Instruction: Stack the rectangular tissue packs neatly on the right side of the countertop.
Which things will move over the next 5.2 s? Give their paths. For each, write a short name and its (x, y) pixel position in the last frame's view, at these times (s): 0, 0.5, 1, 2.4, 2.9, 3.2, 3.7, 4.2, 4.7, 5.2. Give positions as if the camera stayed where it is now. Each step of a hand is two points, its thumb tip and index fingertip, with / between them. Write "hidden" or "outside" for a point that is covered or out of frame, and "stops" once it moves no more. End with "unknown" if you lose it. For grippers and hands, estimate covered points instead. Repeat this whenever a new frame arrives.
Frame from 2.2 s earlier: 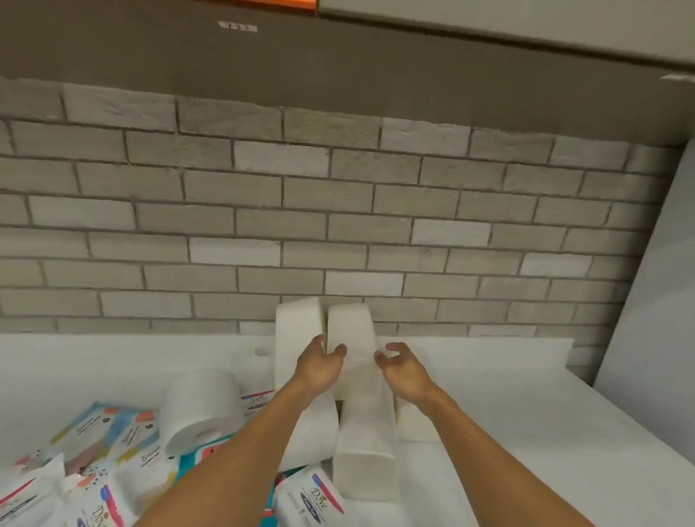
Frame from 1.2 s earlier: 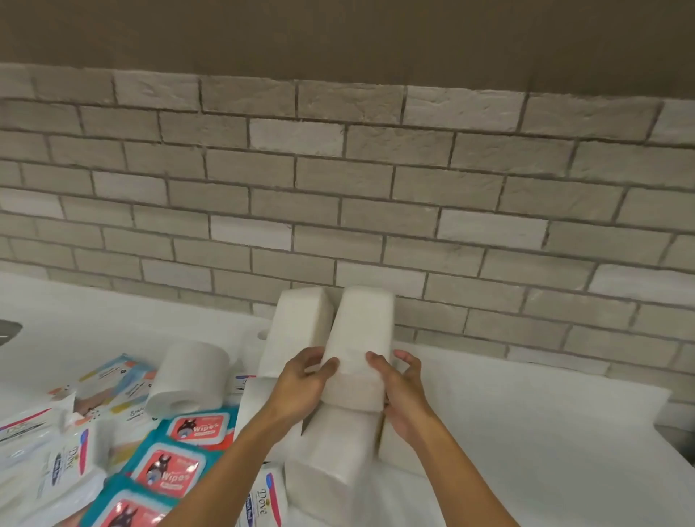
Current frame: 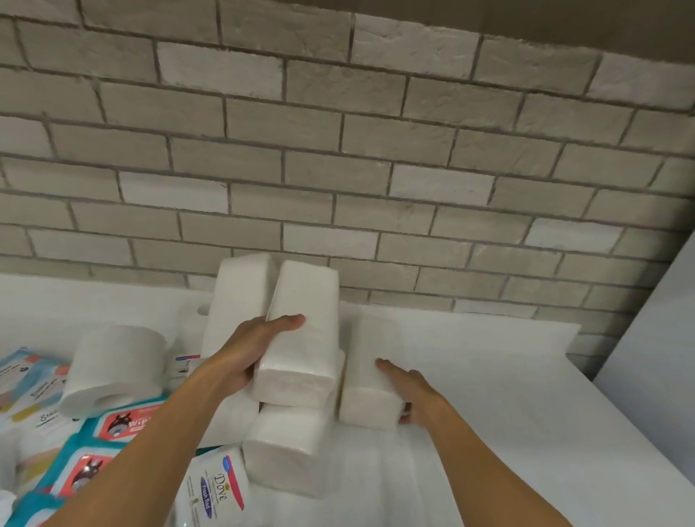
white rectangular tissue pack: (300, 335) (302, 340) (309, 331) (513, 351) (540, 363) (542, 368) (541, 377) (548, 373) (548, 370) (542, 372)
white rectangular tissue pack: (370, 372) (368, 366) (385, 356) (599, 395) (591, 393) (583, 382) (575, 374) (578, 373) (582, 372) (598, 367)
left hand: (306, 319)/(303, 324) (306, 325)/(305, 333) (310, 327)/(302, 319) (529, 334)/(507, 337) (558, 346)/(538, 357) (556, 353)/(537, 362) (556, 361)/(532, 369) (552, 347)/(509, 355) (543, 344)/(509, 347) (497, 343)/(497, 333)
right hand: (375, 360)/(388, 380) (363, 356)/(383, 370) (383, 368)/(386, 372) (623, 402)/(605, 400) (613, 391)/(609, 398) (613, 382)/(607, 386) (607, 374)/(607, 380) (606, 373)/(604, 377) (612, 369)/(608, 376) (588, 343)/(583, 335)

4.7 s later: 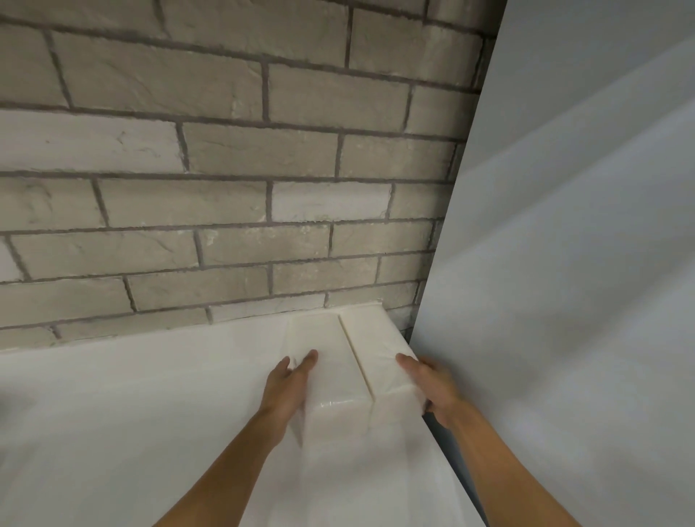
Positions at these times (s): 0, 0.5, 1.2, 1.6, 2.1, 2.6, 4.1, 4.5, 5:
white rectangular tissue pack: (382, 359) (398, 351) stops
white rectangular tissue pack: outside outside outside outside outside outside outside outside (163, 349)
left hand: (311, 350)/(289, 354) (194, 389)/(196, 372) outside outside outside outside unknown
right hand: (395, 358)/(398, 364) (323, 357)/(321, 345) outside outside outside outside outside outside (62, 385)/(146, 377)

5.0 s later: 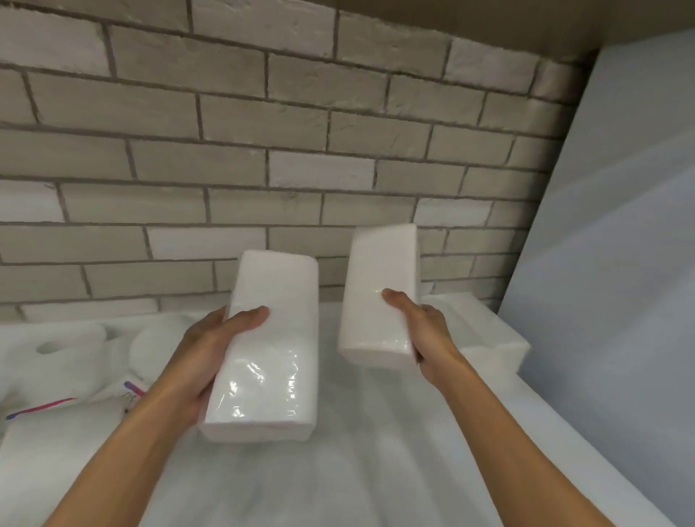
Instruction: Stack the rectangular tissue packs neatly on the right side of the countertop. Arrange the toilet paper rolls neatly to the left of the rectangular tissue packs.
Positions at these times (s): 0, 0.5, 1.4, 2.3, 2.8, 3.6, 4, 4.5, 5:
white rectangular tissue pack: (268, 346) (407, 336) (444, 318) (447, 310) stops
white rectangular tissue pack: (380, 296) (511, 315) (499, 302) stops
white toilet paper roll: (54, 456) (54, 456) (54, 456) (54, 456) (54, 456) (54, 456) (54, 456) (73, 457) (30, 417)
left hand: (269, 315)/(267, 309) (420, 307)/(408, 307) (452, 287)/(447, 302) (454, 271)/(450, 292) (431, 290)/(421, 295) (262, 376)/(247, 346) (115, 459)/(108, 376) (88, 506)/(117, 385) (81, 441)/(52, 350)
right hand: (383, 292)/(391, 304) (513, 304)/(512, 317) (500, 288)/(495, 299) (500, 283)/(497, 299) (508, 263)/(504, 258) (291, 357)/(282, 340) (160, 416)/(149, 402) (149, 374)/(147, 361) (129, 338)/(151, 319)

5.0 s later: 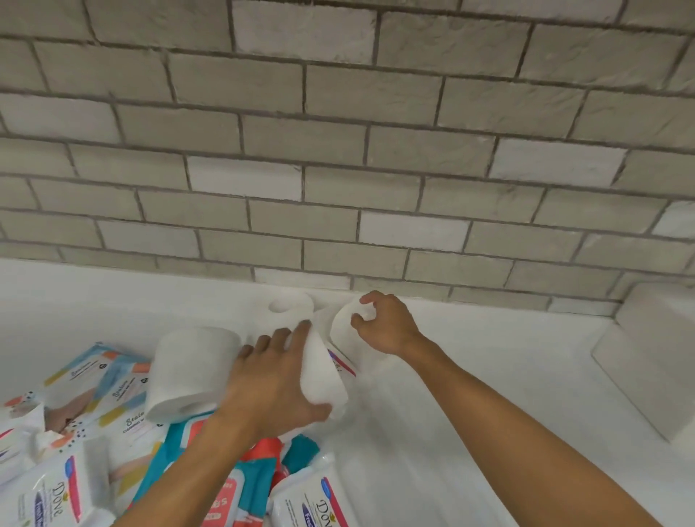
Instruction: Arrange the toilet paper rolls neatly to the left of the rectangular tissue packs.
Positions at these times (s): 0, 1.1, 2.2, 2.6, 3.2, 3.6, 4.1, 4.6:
white toilet paper roll: (309, 375) (320, 342) (523, 341) (541, 341) (531, 346) (532, 346) (527, 349) (527, 349)
white toilet paper roll: (361, 331) (399, 338) (576, 367) (571, 357) (578, 355) (578, 353) (589, 352) (589, 352)
left hand: (337, 404)/(310, 317) (355, 364)/(297, 289) (554, 363)/(500, 301) (567, 364)/(527, 311) (567, 363)/(499, 322) (571, 369)/(501, 323) (546, 354)/(506, 319) (415, 368)/(397, 329)
right hand: (351, 315)/(361, 300) (369, 341)/(417, 302) (576, 360)/(633, 342) (567, 358)/(616, 342) (587, 358)/(586, 341) (587, 361)/(588, 339) (582, 351)/(579, 332) (445, 366)/(433, 343)

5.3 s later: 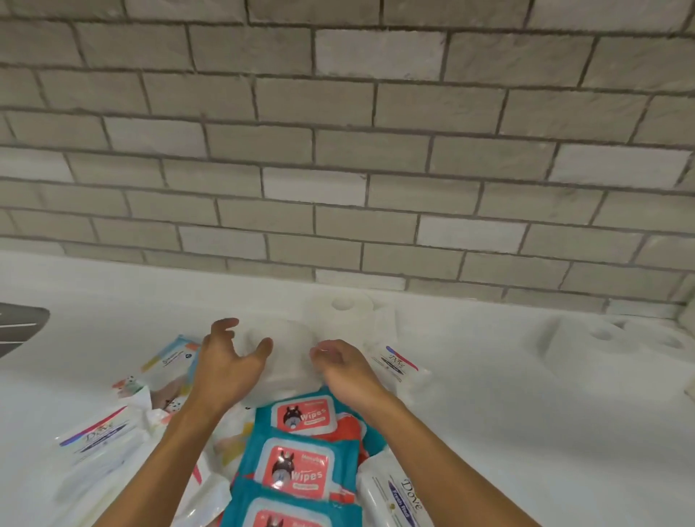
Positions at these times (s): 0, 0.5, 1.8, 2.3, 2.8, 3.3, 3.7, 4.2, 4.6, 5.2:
white toilet paper roll: (278, 359) (271, 358) (266, 338) (263, 340) (327, 344) (482, 351) (593, 328) (598, 304) (610, 305) (610, 310)
white toilet paper roll: (344, 319) (344, 319) (341, 317) (344, 302) (444, 338) (618, 377) outside (681, 315) (689, 312) (688, 315)
left hand: (270, 338)/(238, 321) (284, 338)/(254, 344) (275, 319)/(263, 322) (272, 326)/(262, 324) (341, 328)/(323, 315) (517, 349)/(469, 313) (643, 329)/(574, 284) (652, 308)/(572, 272) (666, 313)/(587, 276) (676, 333)/(579, 294)
right hand: (312, 345)/(315, 343) (289, 355)/(304, 339) (316, 326)/(361, 292) (322, 309)/(366, 279) (439, 336)/(490, 314) (612, 369)/(682, 355) (686, 337)/outside (661, 316)/outside (675, 317)/outside (682, 322)/(694, 304)

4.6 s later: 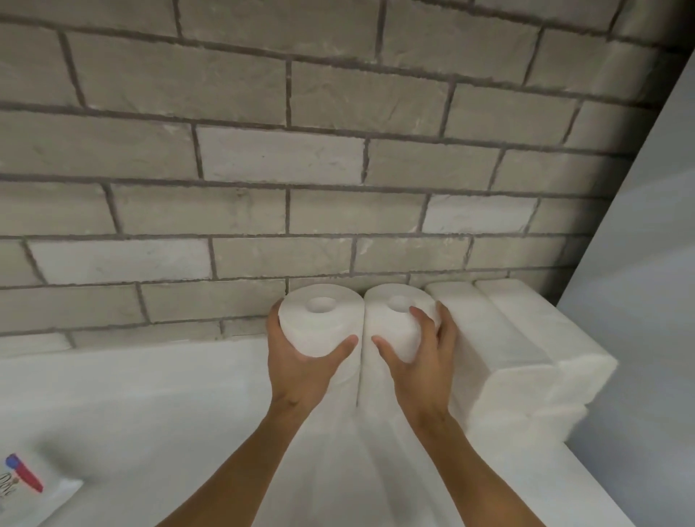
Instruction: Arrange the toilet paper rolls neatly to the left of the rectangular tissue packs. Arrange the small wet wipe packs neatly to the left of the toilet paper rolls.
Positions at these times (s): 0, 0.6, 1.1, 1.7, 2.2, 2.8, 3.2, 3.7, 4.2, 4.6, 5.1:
small white Dove wipe pack: (27, 487) (27, 487) (27, 487) (27, 487) (27, 487) (27, 487) (27, 487) (27, 487) (9, 489) outside outside
left hand: (357, 338)/(288, 298) (356, 367)/(292, 320) (262, 458)/(210, 376) outside outside outside outside outside outside outside outside
right hand: (376, 336)/(412, 306) (384, 341)/(402, 314) (328, 387)/(330, 362) outside outside outside outside outside outside/(59, 473) outside/(18, 482) outside

